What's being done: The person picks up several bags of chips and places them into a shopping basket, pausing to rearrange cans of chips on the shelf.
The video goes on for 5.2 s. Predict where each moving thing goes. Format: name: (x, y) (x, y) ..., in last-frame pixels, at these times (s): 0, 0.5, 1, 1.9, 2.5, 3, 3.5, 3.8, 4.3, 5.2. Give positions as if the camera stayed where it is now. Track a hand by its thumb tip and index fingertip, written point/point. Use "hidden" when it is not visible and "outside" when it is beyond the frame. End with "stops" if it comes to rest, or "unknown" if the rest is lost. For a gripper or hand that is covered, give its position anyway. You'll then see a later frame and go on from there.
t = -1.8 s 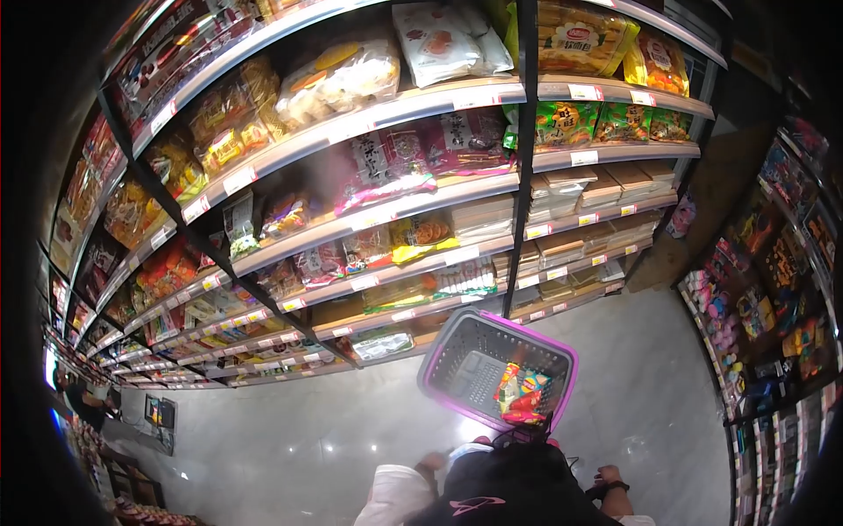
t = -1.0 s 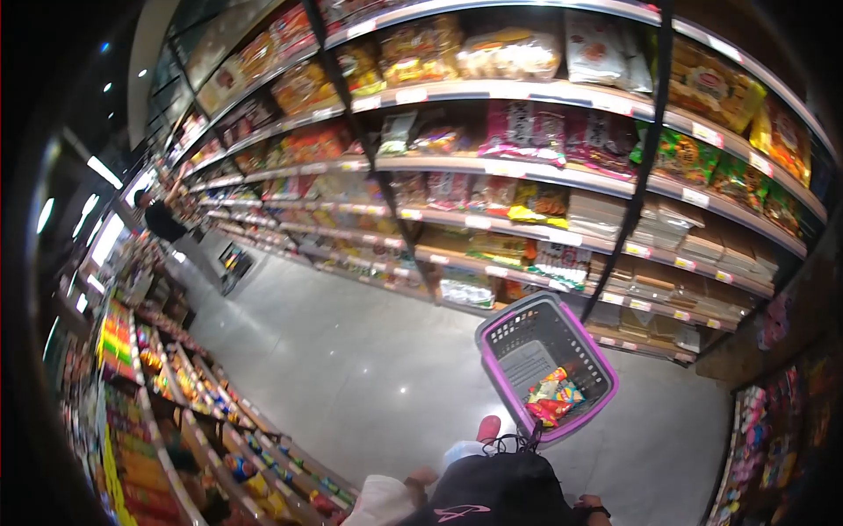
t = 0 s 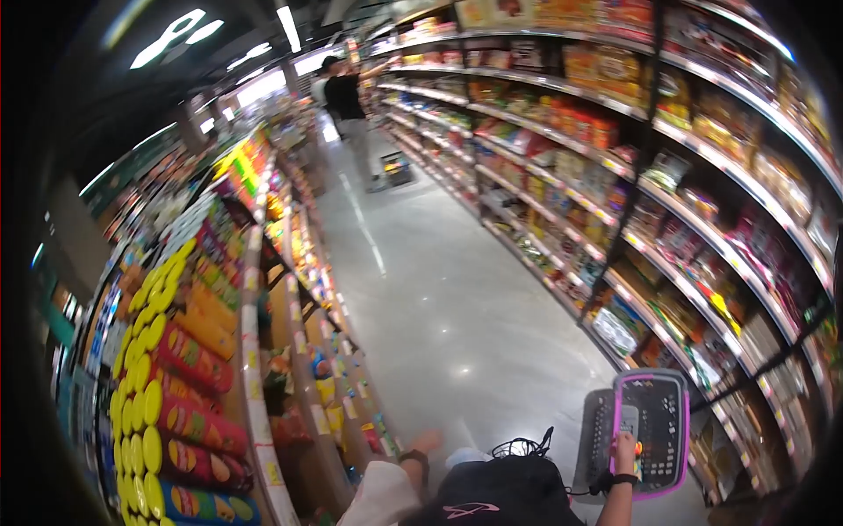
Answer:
dark maroon Lay's chip can with yellow lid: (203, 464) (203, 464) (203, 464) (199, 458) (196, 464) (189, 463) stops
left hand: (439, 435)/(438, 435) (413, 479)/(412, 480) (386, 415)/(383, 416) (159, 428)/(141, 423) stops
right hand: (617, 434)/(615, 435) (500, 364)/(499, 363) (520, 311)/(522, 313) (190, 363)/(173, 356) (175, 424)/(154, 391) (177, 419)/(151, 372) (215, 444)/(186, 400) (215, 445)/(185, 399) (165, 414)/(145, 376) (170, 418)/(154, 386)

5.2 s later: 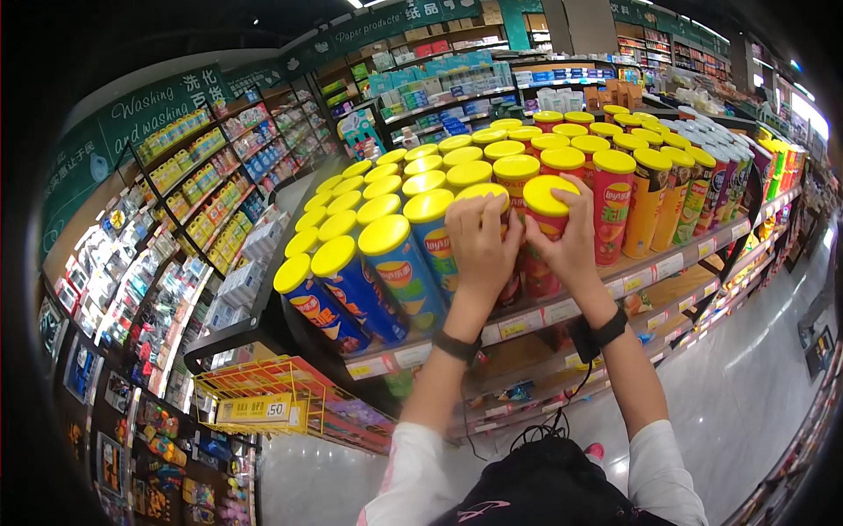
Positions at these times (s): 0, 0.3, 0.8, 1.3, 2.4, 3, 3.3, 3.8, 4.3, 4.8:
left hand: (513, 215)/(504, 199) (513, 220)/(504, 204) (515, 226)/(514, 208) (491, 222)/(467, 187) (490, 227)/(461, 205) (466, 221)/(441, 206) (462, 230)/(438, 210) (507, 255)/(493, 204) (497, 248)/(486, 205) (469, 240)/(453, 205)

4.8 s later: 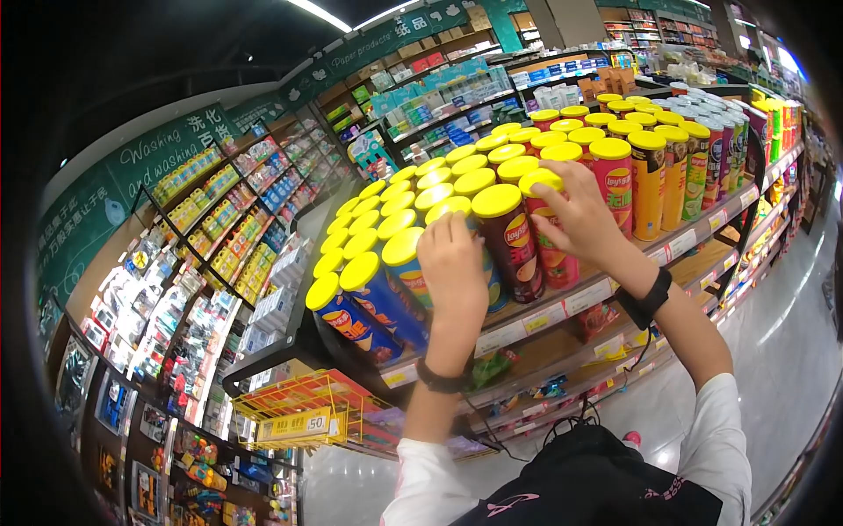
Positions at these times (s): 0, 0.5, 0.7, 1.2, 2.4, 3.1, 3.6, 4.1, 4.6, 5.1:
left hand: (481, 241)/(462, 212) (468, 226)/(454, 219) (464, 228)/(449, 222) (472, 233)/(461, 233) (473, 247)/(459, 231) (472, 245)/(457, 227) (472, 243)/(457, 225) (474, 244)/(457, 223) (467, 295)/(461, 279) (494, 392)/(480, 380)
right hand: (542, 218)/(541, 190) (516, 225)/(514, 206) (510, 213)/(511, 197) (626, 231)/(622, 194) (401, 334)/(387, 309) (404, 328)/(390, 303) (400, 326)/(387, 300) (411, 324)/(396, 298) (725, 449)/(764, 445) (553, 399)/(547, 389)

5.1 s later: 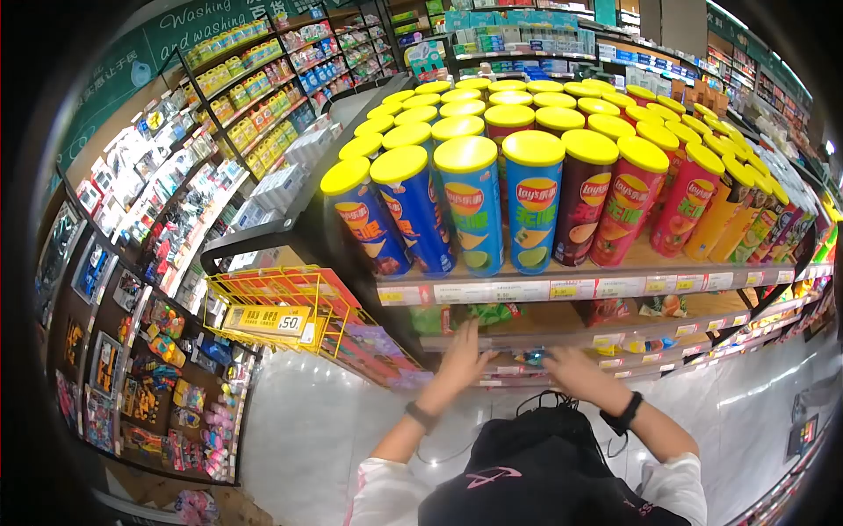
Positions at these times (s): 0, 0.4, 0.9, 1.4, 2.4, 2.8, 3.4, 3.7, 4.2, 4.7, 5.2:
green Lay's chip bag: (490, 314) (496, 313) (552, 336) (577, 380) outside outside outside outside outside stops
left hand: (491, 346)/(481, 328) (506, 310)/(489, 299) (552, 354)/(532, 341) (599, 410)/(574, 404) outside outside outside outside outside outside outside
right hand: (548, 377)/(545, 364) (514, 364)/(512, 353) (597, 362)/(596, 347) (617, 391)/(606, 367) outside outside outside outside (364, 487)/(359, 485) (490, 492)/(495, 490) (549, 488)/(551, 489)

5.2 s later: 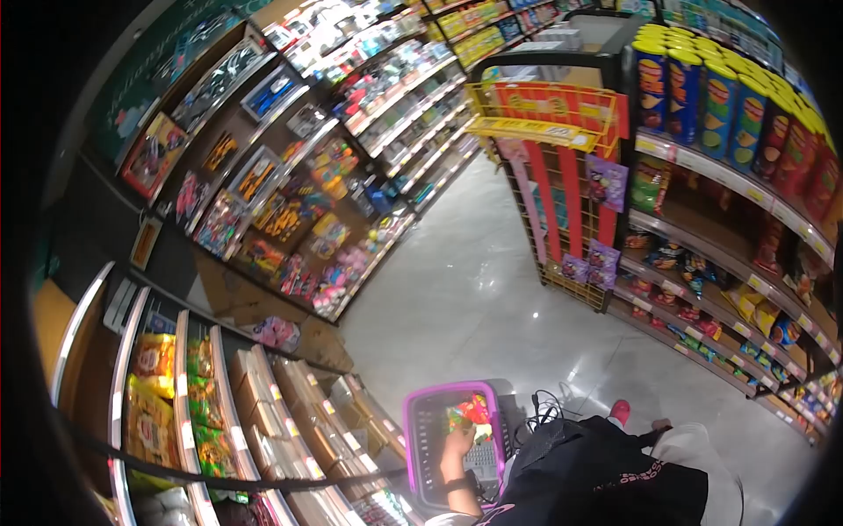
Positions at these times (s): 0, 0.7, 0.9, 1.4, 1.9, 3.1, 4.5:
left hand: (476, 429)/(469, 427) (534, 409)/(526, 410) (501, 389)/(495, 388) (503, 339)/(499, 332) (494, 368)/(490, 364) (516, 377)/(512, 374) (697, 272)/(693, 263)
right hand: (659, 413)/(659, 417) (686, 354)/(685, 359) (679, 378)/(677, 383) (649, 445)/(650, 449) (648, 418)/(648, 422) (669, 397)/(665, 403) (710, 280)/(711, 281)

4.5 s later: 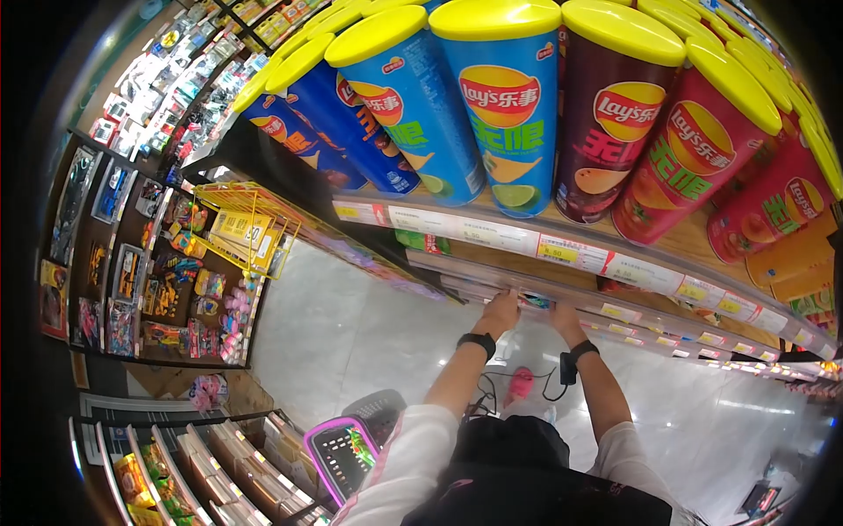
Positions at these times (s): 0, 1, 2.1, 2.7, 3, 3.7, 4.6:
blue and black Lay's chip bag: (535, 302) (365, 352) (258, 436) (255, 417) (264, 425) (291, 462) (323, 447)
left hand: (516, 308)/(512, 294) (374, 397)/(366, 364) (242, 470)/(244, 461) (234, 439)/(239, 441) (242, 447)/(248, 450) (280, 491)/(292, 486) (364, 485)/(369, 483)
right hand: (549, 302)/(553, 298) (369, 368)/(382, 372) (227, 407)/(234, 403) (220, 388)/(226, 389) (231, 402)/(239, 406) (256, 449)/(265, 449) (311, 448)/(310, 441)

